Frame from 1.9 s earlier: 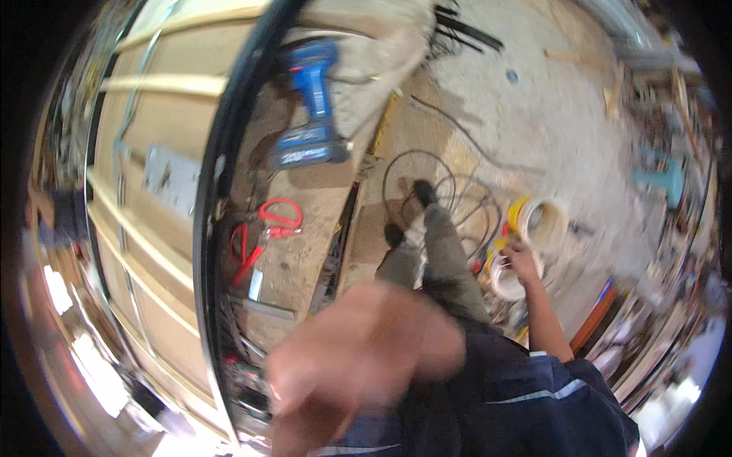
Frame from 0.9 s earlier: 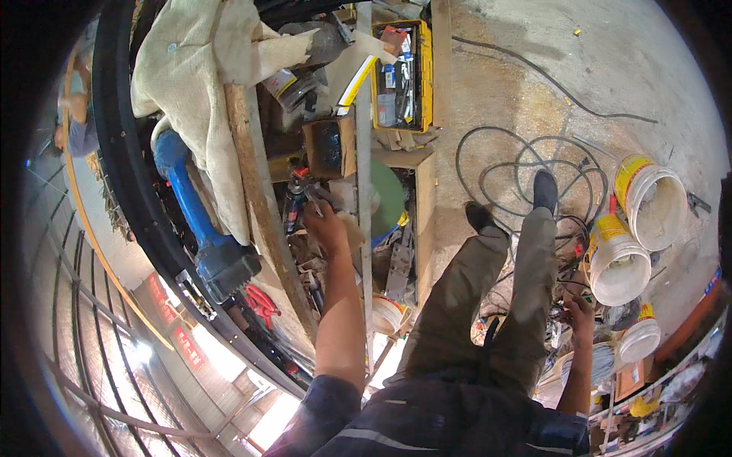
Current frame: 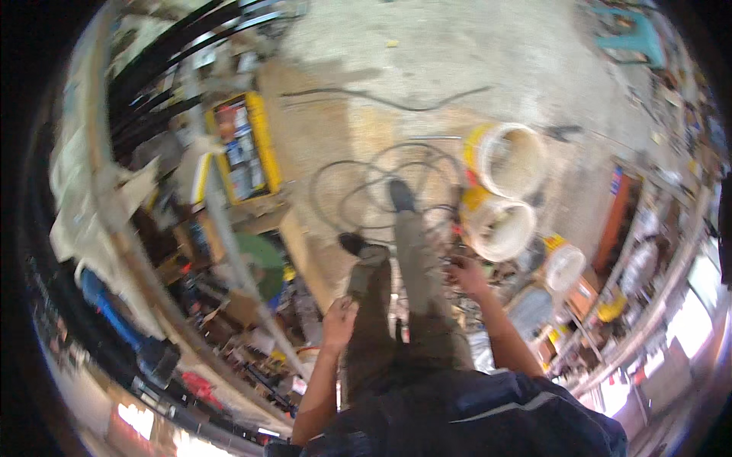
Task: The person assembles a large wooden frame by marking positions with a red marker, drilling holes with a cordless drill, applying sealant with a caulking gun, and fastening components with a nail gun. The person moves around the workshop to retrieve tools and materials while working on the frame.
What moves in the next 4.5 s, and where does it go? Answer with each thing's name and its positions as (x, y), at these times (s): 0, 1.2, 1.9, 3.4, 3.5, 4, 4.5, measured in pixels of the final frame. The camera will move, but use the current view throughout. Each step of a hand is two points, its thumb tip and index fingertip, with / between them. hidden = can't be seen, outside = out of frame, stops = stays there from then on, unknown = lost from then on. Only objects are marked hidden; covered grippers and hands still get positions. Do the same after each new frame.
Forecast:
left hand: (355, 307)/(348, 300) (318, 311)/(312, 308) (422, 344)/(415, 337) (436, 384)/(436, 376) (436, 382)/(436, 375) (422, 404)/(426, 396) (403, 420)/(405, 413)
right hand: (447, 267)/(445, 266) (410, 392)/(411, 384) (412, 406)/(409, 399) outside outside (334, 440)/(332, 440) (331, 444)/(328, 440)

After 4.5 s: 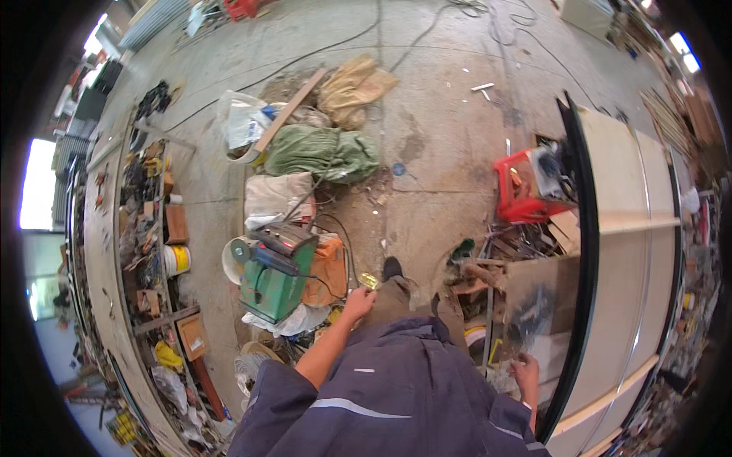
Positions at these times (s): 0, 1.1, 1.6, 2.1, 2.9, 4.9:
left hand: (374, 292)/(371, 295) (356, 250)/(356, 257) (328, 172)/(328, 181) (359, 126)/(356, 131) (434, 90)/(426, 90) (602, 121)/(604, 123)
right hand: (513, 367)/(514, 361) (488, 164)/(487, 166) (476, 224)/(480, 230) (421, 235)/(425, 246) (500, 179)/(496, 178) (365, 144)/(366, 147)

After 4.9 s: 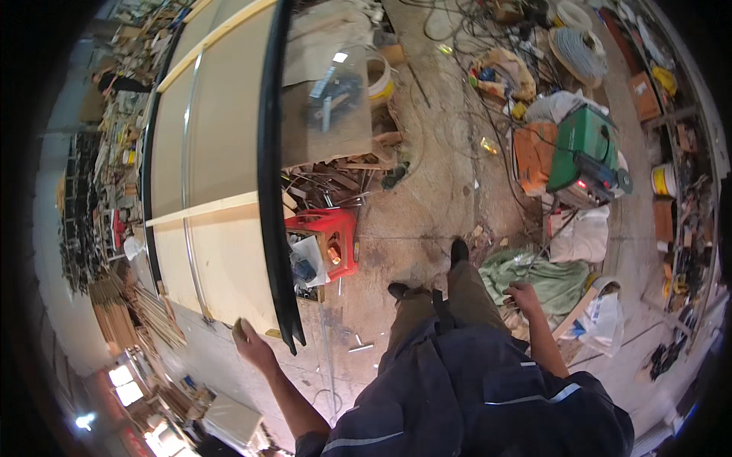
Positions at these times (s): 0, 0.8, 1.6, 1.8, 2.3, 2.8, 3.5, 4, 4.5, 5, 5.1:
left hand: (244, 321)/(240, 319) (256, 219)/(240, 224) (239, 224)/(226, 233) (243, 223)/(233, 232) (249, 220)/(238, 227) (264, 233)/(254, 236) (263, 36)/(260, 45) (272, 46)/(268, 50) (272, 47)/(270, 52) (266, 53)/(267, 59) (265, 52)/(267, 60)
right hand: (508, 290)/(505, 287) (492, 290)/(488, 290) (488, 294)/(485, 293) (486, 291)/(483, 291) (494, 290)/(490, 290) (517, 213)/(516, 213) (397, 58)/(393, 63) (387, 51)/(384, 57) (387, 46)/(385, 51) (382, 26)/(383, 29) (394, 20)/(399, 21)

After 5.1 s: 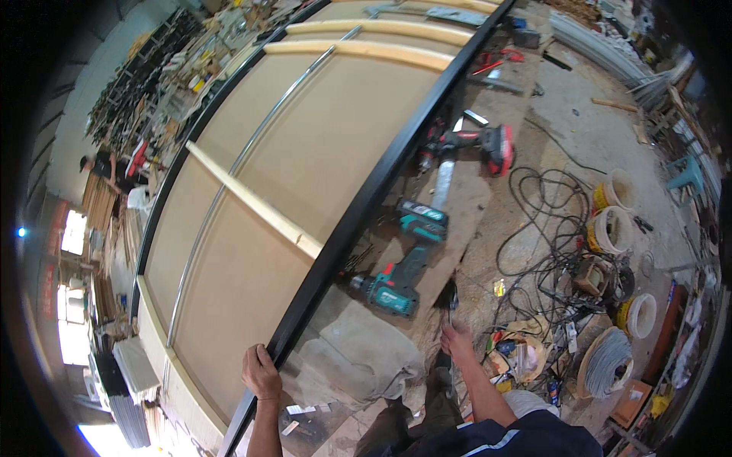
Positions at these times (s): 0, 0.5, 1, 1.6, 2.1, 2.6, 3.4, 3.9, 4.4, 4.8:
black caulking gun: (448, 297) (587, 290) (618, 214) (593, 102) (576, 43) (583, 13) outside outside outside outside
left hand: (261, 349)/(261, 348) (256, 337)/(254, 336) (530, 236)/(525, 219) (632, 116)/(624, 110) (594, 20)/(588, 27) outside outside outside outside outside/(545, 2)
right hand: (443, 325)/(446, 331) (554, 397)/(552, 399) (598, 359)/(595, 359) (660, 224)/(658, 223) (643, 120)/(636, 104) (634, 59)/(628, 52) outside outside outside outside

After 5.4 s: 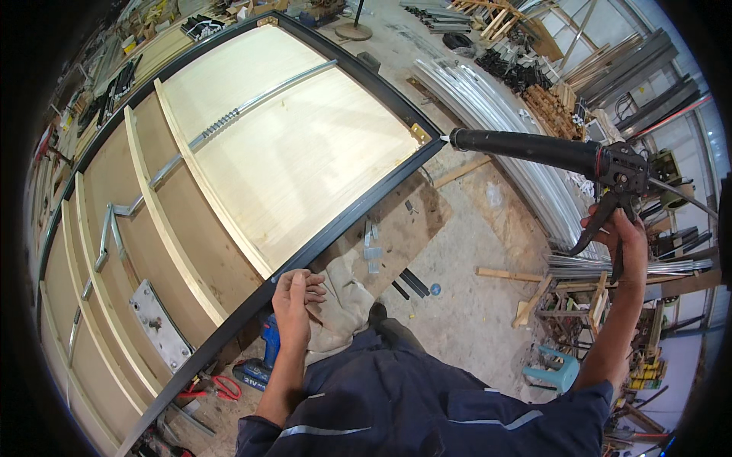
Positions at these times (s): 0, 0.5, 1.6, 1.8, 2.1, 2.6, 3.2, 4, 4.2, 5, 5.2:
black caulking gun: (543, 150) (512, 118) outside outside outside outside (205, 23) (193, 37) (194, 38) (207, 58) (218, 68)
left hand: (297, 274)/(308, 274) (222, 285)/(226, 281) (202, 314)/(202, 319) (207, 316)/(203, 321) (208, 316)/(204, 321) (209, 315)/(202, 320) (213, 316)/(204, 319) (212, 312)/(205, 315) (212, 311)/(204, 314) (208, 302)/(201, 309) (208, 299)/(201, 306)
right hand: (619, 207)/(605, 200) (584, 165)/(567, 165) (361, 3)/(355, 9) outside/(345, 4) outside outside/(300, 2) (236, 14)/(232, 21) (229, 26)/(225, 35) (236, 27)/(232, 37) (274, 47)/(267, 58) (294, 58)/(285, 70)

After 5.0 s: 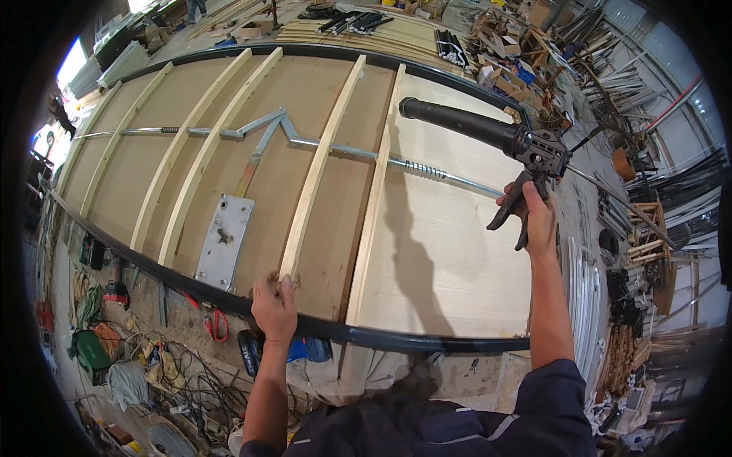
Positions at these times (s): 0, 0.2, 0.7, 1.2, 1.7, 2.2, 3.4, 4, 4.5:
black caulking gun: (478, 127) (482, 150) (482, 218) (484, 307) (474, 382) (413, 434) (472, 384) (464, 394) (439, 424)
left hand: (285, 280)/(273, 275) (288, 278)/(276, 274) (292, 276)/(279, 271) (295, 275)/(282, 269) (293, 276)/(282, 270) (300, 297)/(296, 290) (390, 317)/(408, 337) (395, 330)/(410, 341) (386, 350)/(407, 363)
right hand: (528, 183)/(515, 183) (534, 214)/(519, 213) (538, 310)/(525, 301) (533, 420)/(531, 394) outside/(524, 453) outside outside outside outside

